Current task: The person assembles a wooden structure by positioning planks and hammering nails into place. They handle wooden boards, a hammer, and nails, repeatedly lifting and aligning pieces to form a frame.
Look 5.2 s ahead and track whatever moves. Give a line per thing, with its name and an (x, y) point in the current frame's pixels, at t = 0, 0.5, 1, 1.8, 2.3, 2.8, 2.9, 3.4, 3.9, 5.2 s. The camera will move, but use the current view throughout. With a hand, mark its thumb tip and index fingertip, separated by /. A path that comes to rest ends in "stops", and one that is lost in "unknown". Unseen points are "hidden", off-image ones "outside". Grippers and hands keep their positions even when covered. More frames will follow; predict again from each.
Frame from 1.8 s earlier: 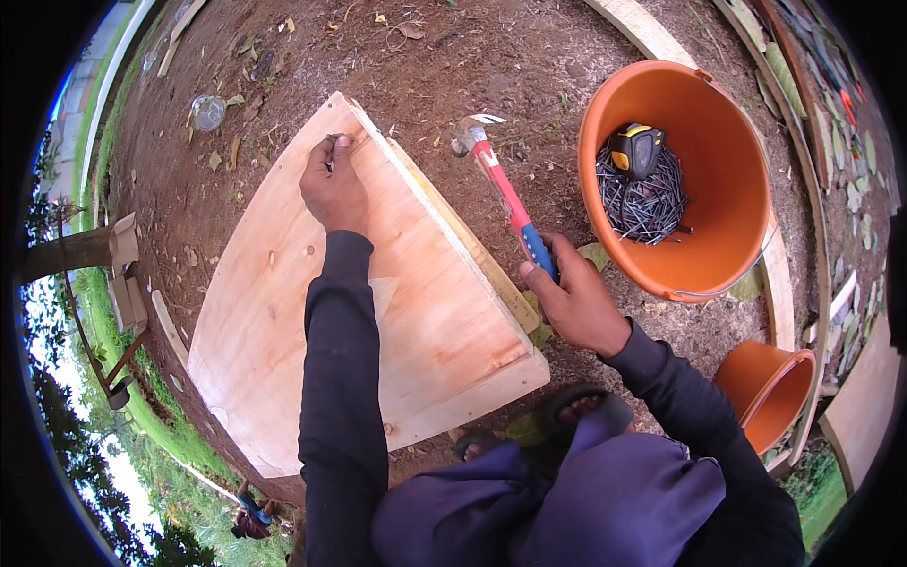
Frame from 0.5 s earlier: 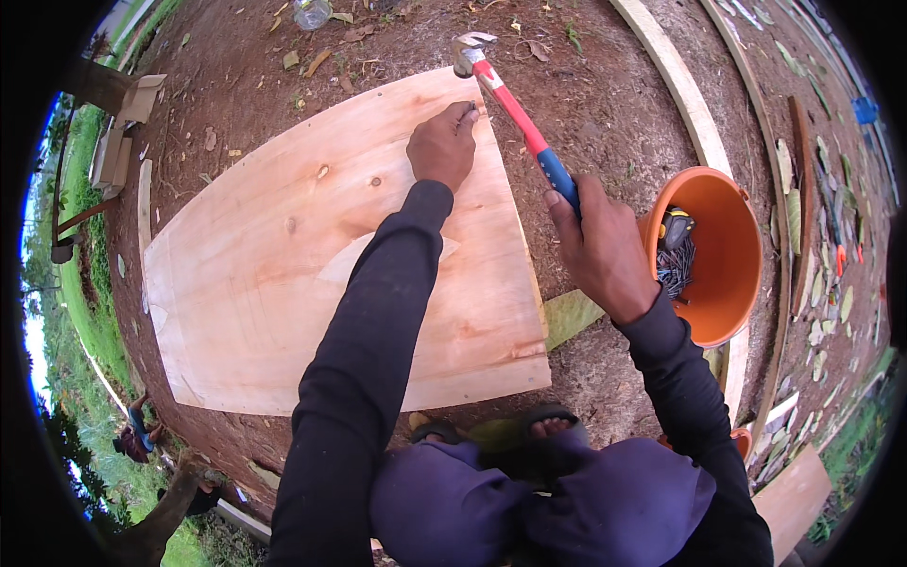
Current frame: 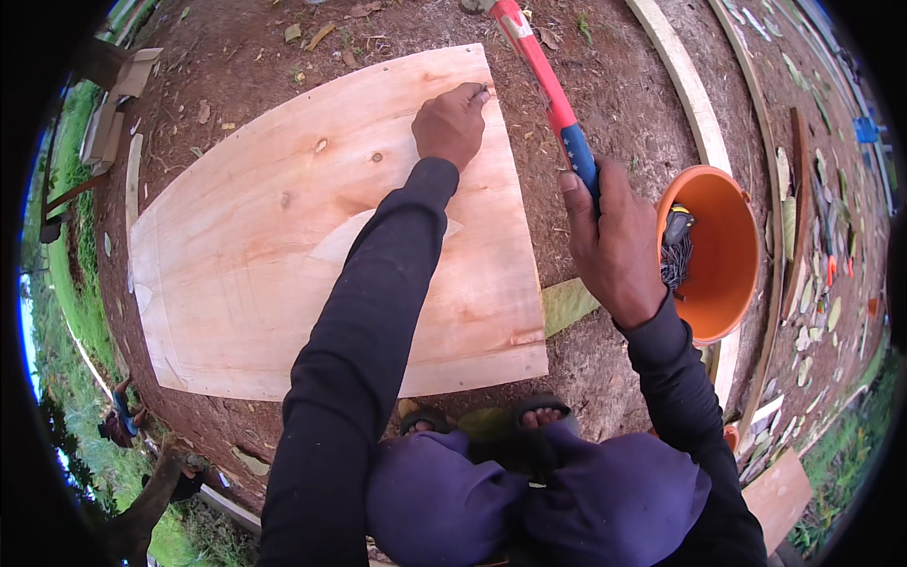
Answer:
claw hammer with red and blue handle: (550, 88) (610, 80) (567, 111) (573, 120) (549, 136) (553, 148) (566, 154) (576, 221) (591, 256) (583, 338)
small steel nail: hidden hidden hidden hidden hidden hidden hidden (521, 285) (524, 299) (504, 266)
left hand: (486, 94)/(480, 90) (464, 87)/(465, 86) (446, 80)/(447, 84) (442, 77)/(444, 80) (441, 75)/(443, 80) (424, 80)/(440, 85) (437, 101)/(461, 102) (536, 249)/(573, 239) (521, 319)/(536, 307) (514, 284)/(513, 276)
right hand: (564, 183)/(589, 187) (569, 193)/(595, 172) (568, 208)/(586, 197) (567, 200)/(588, 204) (565, 204)/(584, 205) (552, 228)/(571, 234) (545, 247)/(558, 247) (537, 321)/(545, 310) (554, 346)/(559, 338) (587, 404)/(598, 399)

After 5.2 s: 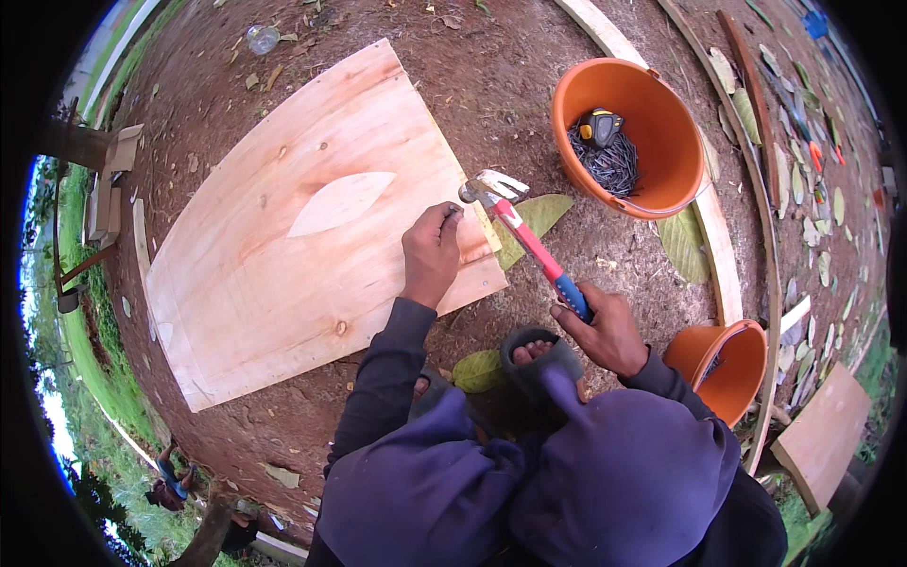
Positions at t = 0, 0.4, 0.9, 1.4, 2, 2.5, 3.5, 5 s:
claw hammer with red and blue handle: (533, 247) (528, 245) (545, 227) (543, 232) (530, 243) (523, 233) (537, 220) (529, 243)
small steel nail: (453, 211) (464, 209) (465, 211) (463, 214) hidden hidden (472, 203) hidden
left hand: (457, 216)/(455, 211) (462, 216)/(459, 209) (463, 216)/(460, 210) (456, 216)/(455, 211) (416, 157)/(414, 146) stops
right hand: (559, 312)/(573, 308) (564, 304)/(574, 299) (574, 300)/(585, 282) (577, 300)/(586, 284) (575, 299)/(588, 292) (574, 287)/(586, 273) (578, 284)/(599, 278) (567, 288)/(580, 287)

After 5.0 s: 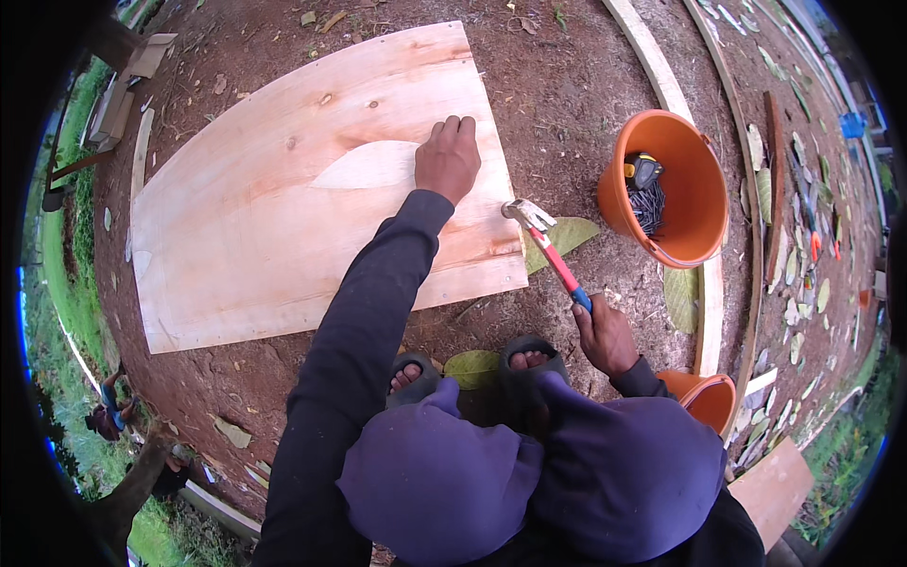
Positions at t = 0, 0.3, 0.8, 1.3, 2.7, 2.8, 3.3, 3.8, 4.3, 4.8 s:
claw hammer with red and blue handle: (551, 257) (564, 268) (551, 274) (559, 270) (541, 117) (546, 121) (529, 155) (518, 156) (540, 128) (585, 139)
small steel nail: hidden hidden (456, 102) (470, 113) (476, 121) (480, 120) (483, 125) stops
left hand: (467, 137)/(468, 128) (445, 131)/(448, 120) (467, 107)/(464, 99) (473, 115)/(469, 107) (479, 125)/(459, 105) (481, 125)/(461, 106) (480, 126)/(463, 107) (448, 115)/(434, 97) stops
right hand: (577, 308)/(588, 310) (572, 321)/(577, 329) (565, 330)/(570, 337) (570, 323)/(576, 332) (564, 202)/(584, 211) (563, 205)/(583, 214) (562, 213)/(581, 220) (553, 220)/(570, 221) (560, 215)/(574, 221) (566, 220)/(577, 225)

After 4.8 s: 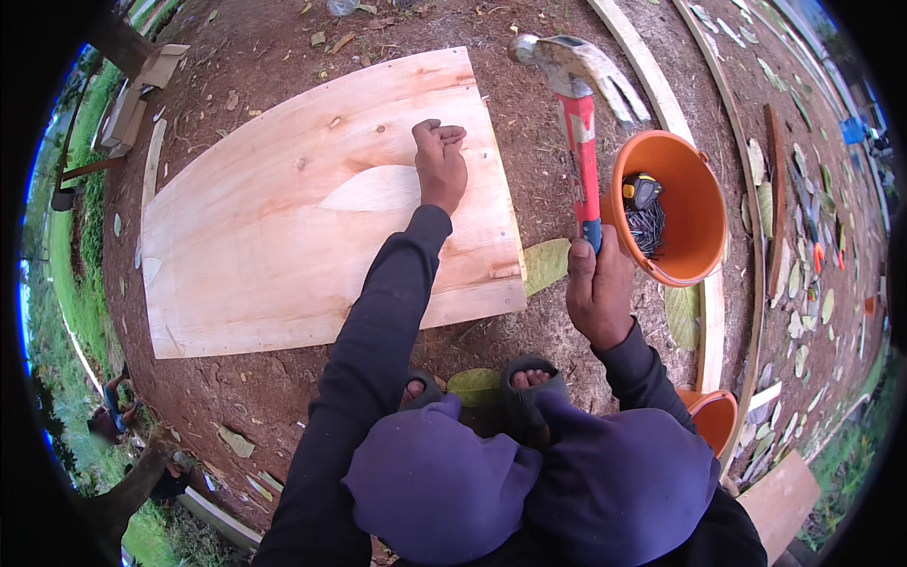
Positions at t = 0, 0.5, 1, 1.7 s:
claw hammer with red and blue handle: (584, 163) (526, 185) (533, 201) (597, 270)
left hand: (450, 144)/(442, 121) (451, 142)/(441, 124) (462, 148)/(451, 121) (213, 199)/(183, 202)
right hand: (566, 242)/(577, 246) (547, 245)/(564, 254) (549, 252)/(564, 264) (602, 319)/(602, 330)

